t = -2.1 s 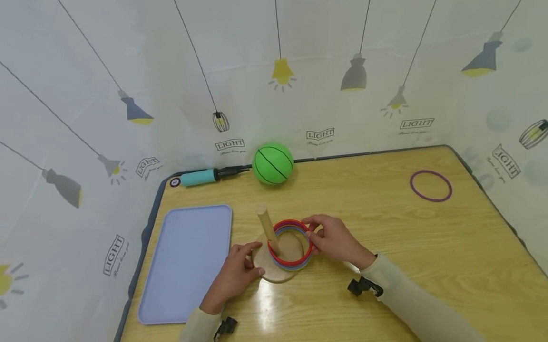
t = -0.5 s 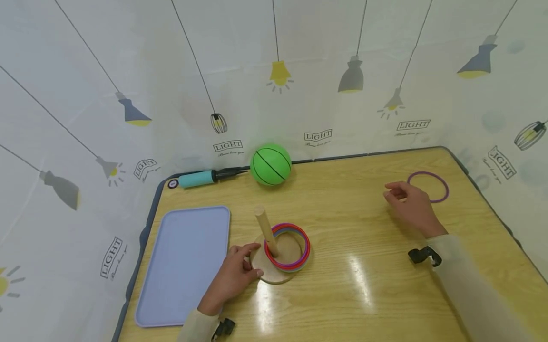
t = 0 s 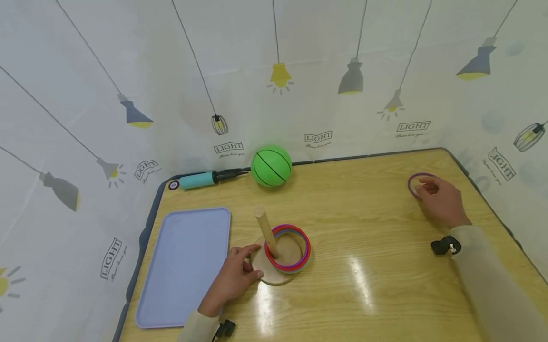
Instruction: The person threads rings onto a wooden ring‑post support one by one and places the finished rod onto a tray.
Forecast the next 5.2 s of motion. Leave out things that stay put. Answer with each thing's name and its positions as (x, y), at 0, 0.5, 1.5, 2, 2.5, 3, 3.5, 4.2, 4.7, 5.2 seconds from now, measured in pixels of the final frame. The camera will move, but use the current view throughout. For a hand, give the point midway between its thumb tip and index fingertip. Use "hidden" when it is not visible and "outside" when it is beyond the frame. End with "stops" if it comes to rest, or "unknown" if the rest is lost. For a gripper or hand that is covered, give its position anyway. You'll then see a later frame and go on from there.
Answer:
purple ring: (427, 188) (427, 188) (422, 192) (407, 184) (384, 177) (351, 178) (320, 187) (273, 218) (275, 231) (283, 243)
right hand: (410, 182) (430, 182) (434, 191) (417, 181) (397, 173) (368, 171) (340, 177) (295, 202) (292, 215) (297, 226)

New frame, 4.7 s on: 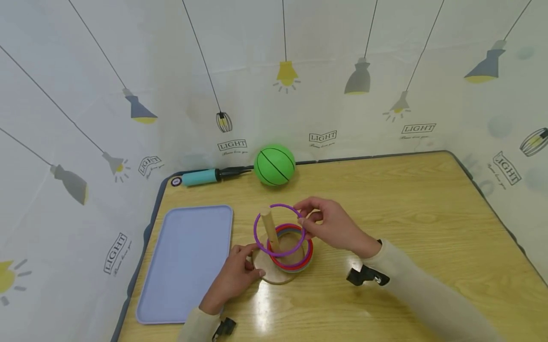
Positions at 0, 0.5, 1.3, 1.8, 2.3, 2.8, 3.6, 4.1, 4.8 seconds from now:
purple ring: (280, 230) (286, 242) (291, 247) (290, 246) (290, 246) (290, 246) (290, 246) (289, 246) (292, 234)
wooden ring post with stacked rings: (277, 256) (277, 256) (277, 256) (277, 256) (277, 256) (277, 256) (277, 256) (276, 255) (280, 244)
light blue tray: (188, 262) (188, 262) (188, 262) (188, 262) (188, 262) (188, 262) (188, 263) (192, 263) (217, 261)
left hand: (264, 253) (265, 253) (264, 254) (239, 247) (205, 241) (172, 245) (160, 254) (163, 255) (185, 254)
right hand: (296, 215) (301, 226) (305, 229) (305, 226) (290, 227) (270, 235) (270, 239) (271, 238) (274, 225)

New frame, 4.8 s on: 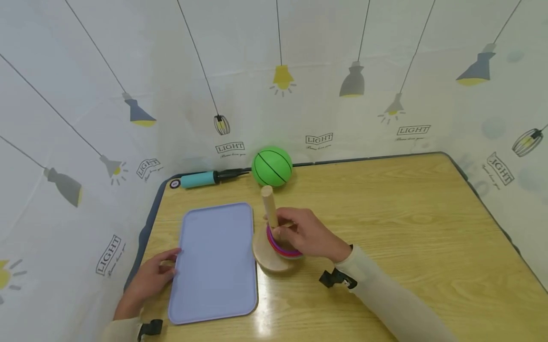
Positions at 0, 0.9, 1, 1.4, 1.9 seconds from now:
purple ring: (288, 234) (265, 230) (264, 232) (261, 237) (260, 240)
red ring: (288, 237) (265, 233) (264, 235) (261, 239) (260, 242)
wooden ring post with stacked rings: (277, 244) (254, 241) (253, 242) (250, 246) (249, 249)
light blue tray: (215, 261) (251, 260) (253, 260) stops
left hand: (184, 255) (217, 253) (219, 253) (223, 252) (223, 252)
right hand: (270, 225) (246, 219) (246, 220) (242, 225) (241, 229)

